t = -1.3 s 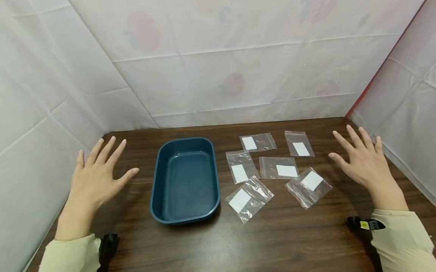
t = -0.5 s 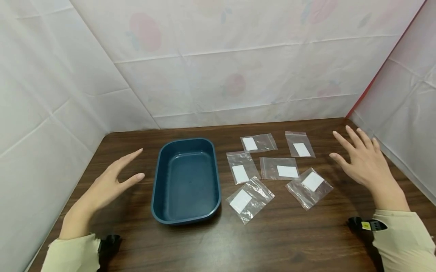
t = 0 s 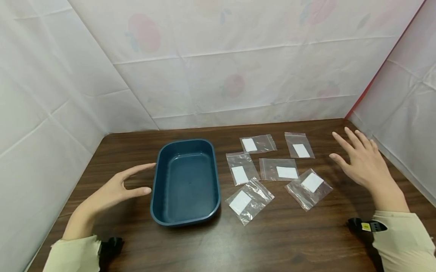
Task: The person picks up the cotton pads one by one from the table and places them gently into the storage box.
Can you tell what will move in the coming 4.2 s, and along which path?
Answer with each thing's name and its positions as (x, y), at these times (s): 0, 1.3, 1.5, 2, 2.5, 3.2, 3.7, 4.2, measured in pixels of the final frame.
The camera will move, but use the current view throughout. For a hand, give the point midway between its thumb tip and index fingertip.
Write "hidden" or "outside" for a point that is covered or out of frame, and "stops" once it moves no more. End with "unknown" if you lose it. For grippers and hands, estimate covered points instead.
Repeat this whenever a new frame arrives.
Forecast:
left hand: (145, 176) (152, 181) stops
right hand: (328, 142) (317, 152) (315, 156) (307, 171) (301, 188) (295, 201) (292, 198) (292, 193)

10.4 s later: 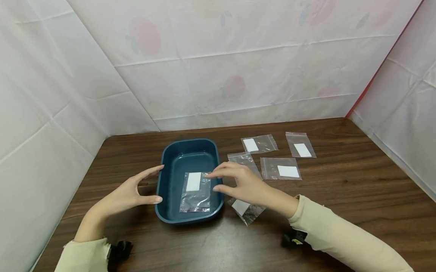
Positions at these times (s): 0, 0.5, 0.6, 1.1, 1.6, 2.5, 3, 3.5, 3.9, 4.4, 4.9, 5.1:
clear zip bag with white cotton pad: (250, 208) (250, 208) (250, 208) (250, 208) (250, 208) (250, 208) (252, 201) (252, 200) (250, 199) (250, 197) (255, 192) (256, 182)
right hand: (204, 185) (222, 183) (225, 183) (240, 182) (249, 181) (249, 184) (248, 186) (249, 186) (249, 183) (251, 180) (257, 179) (261, 177)

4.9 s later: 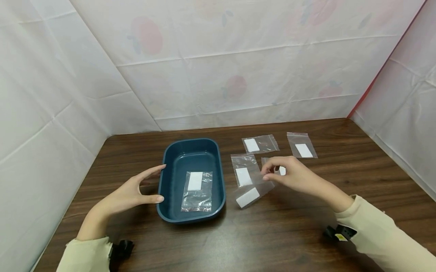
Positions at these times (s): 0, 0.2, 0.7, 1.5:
clear zip bag with white cotton pad: (253, 191) (255, 181) (254, 180) (235, 169)
right hand: (258, 179) (261, 176) (263, 172) (249, 159)

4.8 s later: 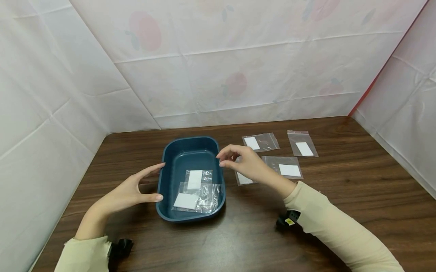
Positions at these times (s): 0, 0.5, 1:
right hand: (213, 162) (224, 155) (226, 153)

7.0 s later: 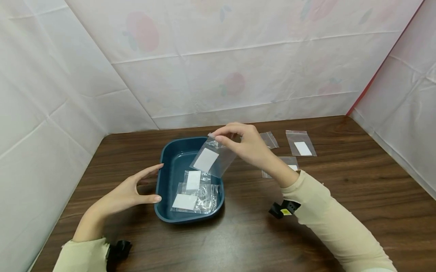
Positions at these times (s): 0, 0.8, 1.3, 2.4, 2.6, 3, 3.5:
clear zip bag with white cotton pad: (214, 156) (201, 172) (201, 179) stops
right hand: (207, 138) (191, 156) (189, 166) (197, 160) (202, 159) (217, 157) (235, 156)

